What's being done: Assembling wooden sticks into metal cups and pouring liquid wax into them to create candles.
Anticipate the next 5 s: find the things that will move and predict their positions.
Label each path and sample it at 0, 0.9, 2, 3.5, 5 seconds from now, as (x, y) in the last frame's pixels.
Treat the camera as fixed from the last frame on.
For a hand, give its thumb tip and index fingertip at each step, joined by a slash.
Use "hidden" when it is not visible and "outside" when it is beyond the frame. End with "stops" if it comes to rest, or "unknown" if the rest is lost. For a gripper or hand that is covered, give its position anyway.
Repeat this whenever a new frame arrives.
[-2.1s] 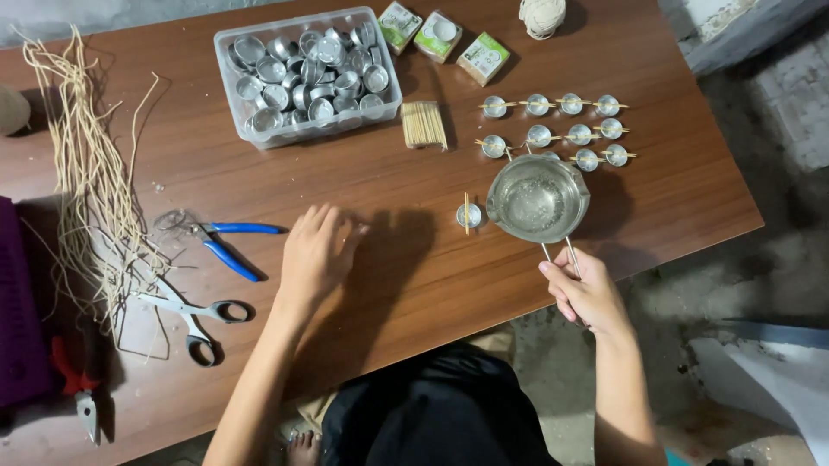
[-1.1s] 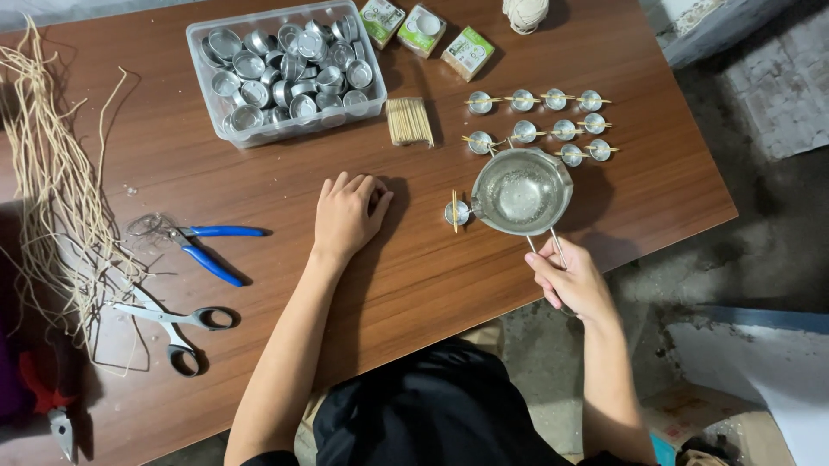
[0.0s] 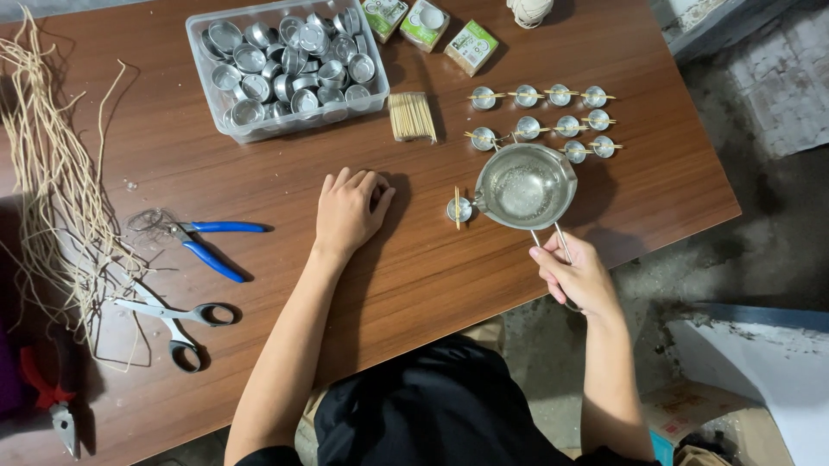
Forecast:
steel wax melting pot: (526, 188) (554, 197) (605, 201) (549, 188) (548, 195)
small metal cup with wooden sticks: (483, 138) (483, 138) (483, 138) (399, 221) (399, 222)
left hand: (390, 195)/(379, 192) (389, 197)/(381, 192) (466, 163)/(465, 129) (398, 247)/(385, 204) (376, 230)/(376, 231)
right hand: (535, 252)/(540, 258) (564, 260)/(569, 270) (607, 264)/(609, 274) (561, 255)/(566, 266) (560, 260)/(563, 271)

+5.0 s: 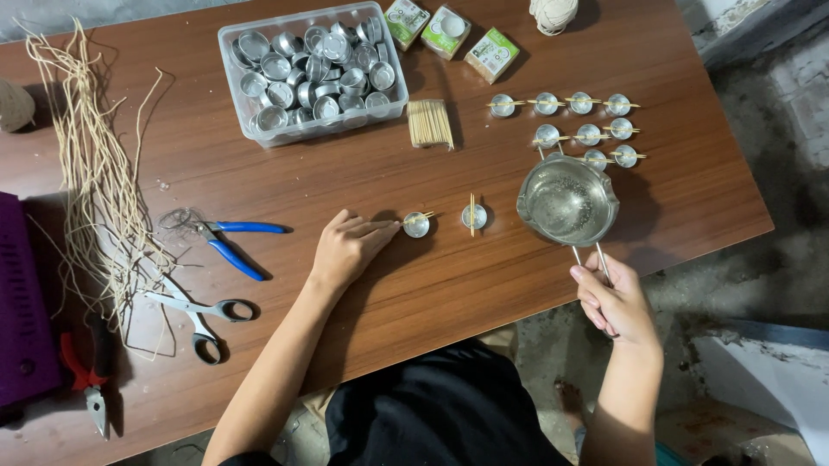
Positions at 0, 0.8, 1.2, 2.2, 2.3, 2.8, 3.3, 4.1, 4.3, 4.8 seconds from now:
steel wax melting pot: (567, 202) (563, 206) (560, 206) (556, 207) (555, 207) (542, 207) (537, 203) (523, 202) (528, 206) (541, 211)
left hand: (393, 231)/(393, 232) (415, 242)/(402, 179) (420, 250)/(405, 184) (421, 249)/(400, 178) (420, 248)/(401, 179) (423, 249)/(398, 179) (398, 238)/(394, 184) (398, 242)/(396, 184) (403, 247)/(397, 180) (407, 241)/(396, 177)
right hand: (578, 268)/(580, 279) (574, 276)/(578, 286) (570, 276)/(574, 286) (567, 277)/(572, 288) (567, 277)/(572, 288) (557, 278)/(561, 288) (552, 276)/(556, 286) (539, 277)/(544, 286) (544, 280)/(549, 292) (555, 286)/(559, 297)

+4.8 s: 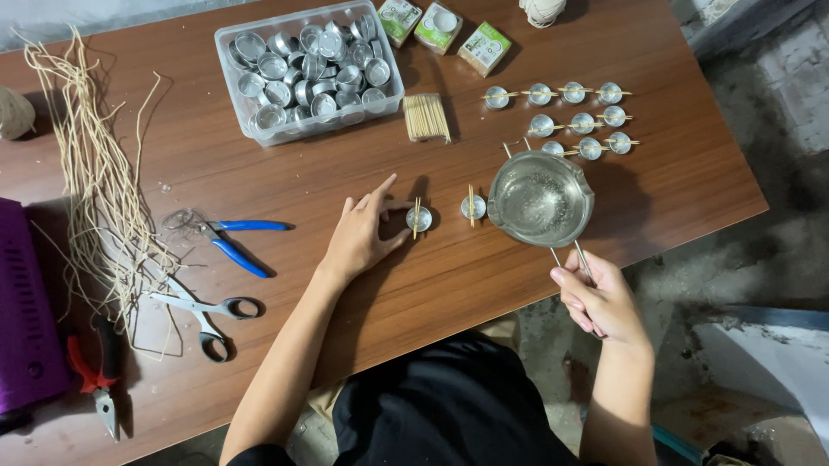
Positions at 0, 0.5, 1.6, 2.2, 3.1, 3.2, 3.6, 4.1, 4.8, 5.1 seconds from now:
steel wax melting pot: (540, 199) (544, 208) (522, 208) (501, 197) (494, 195) stops
left hand: (409, 234)/(396, 172) (408, 248)/(394, 179) (423, 251)/(391, 178) (365, 219)/(347, 214) stops
right hand: (556, 272)/(561, 283) (557, 281)/(560, 292) (533, 281)/(537, 290) (517, 271)/(521, 278) (511, 266)/(516, 273) stops

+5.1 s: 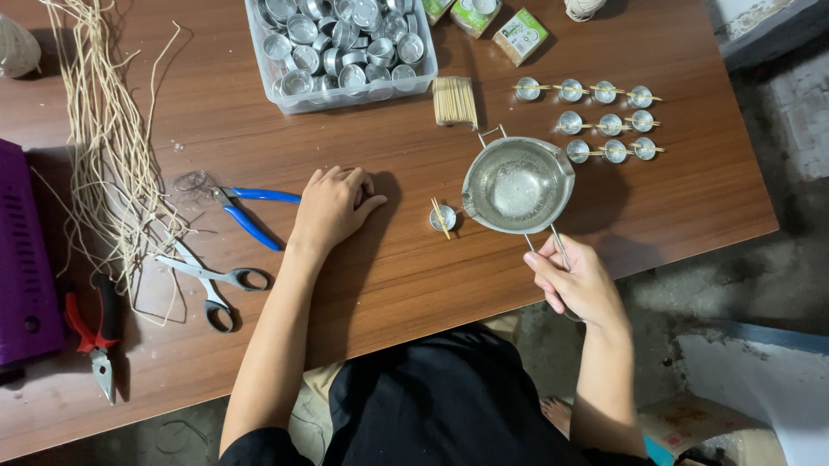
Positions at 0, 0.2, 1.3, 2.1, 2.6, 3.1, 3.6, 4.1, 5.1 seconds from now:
steel wax melting pot: (518, 185) (518, 185) (516, 185) (542, 184) (575, 190) (602, 192) (635, 196) (653, 195) (599, 172)
small metal cup with wooden sticks: (527, 89) (527, 89) (527, 89) (527, 89) (527, 89) (527, 89) (527, 89) (527, 89) (429, 163)
left hand: (380, 200)/(365, 194) (381, 201)/(364, 194) (380, 201)/(365, 194) (387, 217)/(371, 192) (428, 244)/(414, 184) (431, 236)/(414, 183) (419, 169)/(408, 152) (517, 112)/(526, 53) (428, 183)/(426, 121)
right hand: (530, 259)/(535, 266) (529, 259)/(535, 266) (529, 256)/(534, 265) (556, 256)/(561, 267) (583, 264)/(588, 275) (606, 267)/(608, 278) (632, 268)/(647, 289) (646, 264)/(644, 278) (605, 245)/(608, 257)

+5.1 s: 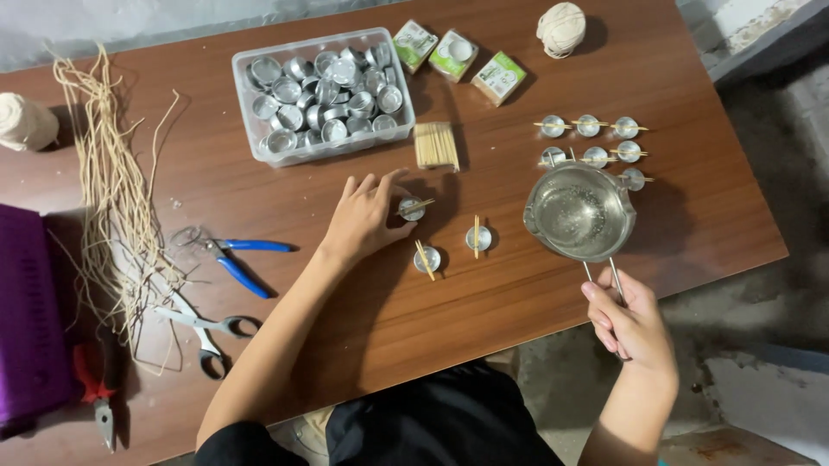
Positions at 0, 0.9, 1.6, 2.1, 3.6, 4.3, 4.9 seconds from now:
steel wax melting pot: (579, 212) (530, 201) (530, 202) (534, 204) (489, 187) (469, 183) (465, 183)
left hand: (411, 227)/(405, 169) (404, 238)/(399, 179) (411, 242)/(394, 175) (394, 238)/(400, 160) (406, 235)/(391, 167) (365, 256)/(352, 243) (361, 262)/(344, 255)
right hand: (589, 286)/(593, 298) (546, 275)/(552, 283) (544, 275)/(549, 286) (547, 279)/(553, 289) (505, 257)/(511, 265) (489, 251)/(495, 259) (483, 250)/(489, 257)

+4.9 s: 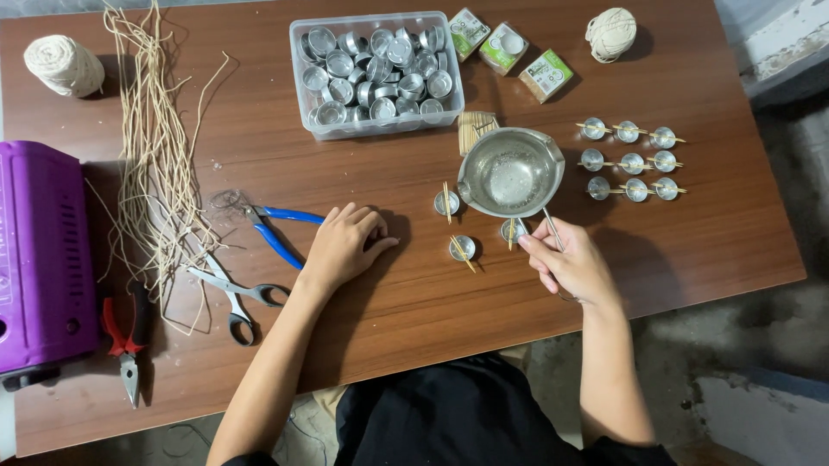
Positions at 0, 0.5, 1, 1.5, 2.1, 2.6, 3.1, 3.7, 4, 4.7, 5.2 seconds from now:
steel wax melting pot: (510, 173) (511, 171) (509, 172) (508, 172) (509, 173) (512, 173) (577, 192) (690, 230) (717, 231) (681, 212) (591, 184)
small metal cup with wooden sticks: (593, 128) (593, 128) (593, 128) (593, 128) (593, 128) (593, 128) (593, 128) (593, 128) (590, 126) (550, 127) (417, 176)
left hand: (392, 244)/(377, 235) (393, 243)/(378, 236) (392, 243)/(378, 236) (392, 242)/(378, 235) (393, 242)/(379, 235) (393, 242)/(379, 235) (392, 230)/(382, 221) (551, 133)/(574, 92) (571, 141)/(594, 108) (536, 145)/(552, 115) (412, 196)/(411, 164)
right hand: (523, 240)/(527, 249) (522, 238)/(527, 246) (522, 238)/(527, 246) (520, 239)/(525, 246) (522, 239)/(527, 246) (527, 237)/(533, 247) (591, 263)/(593, 273) (682, 299)/(679, 310) (702, 294)/(708, 313) (673, 279)/(688, 301) (602, 258)/(604, 267)

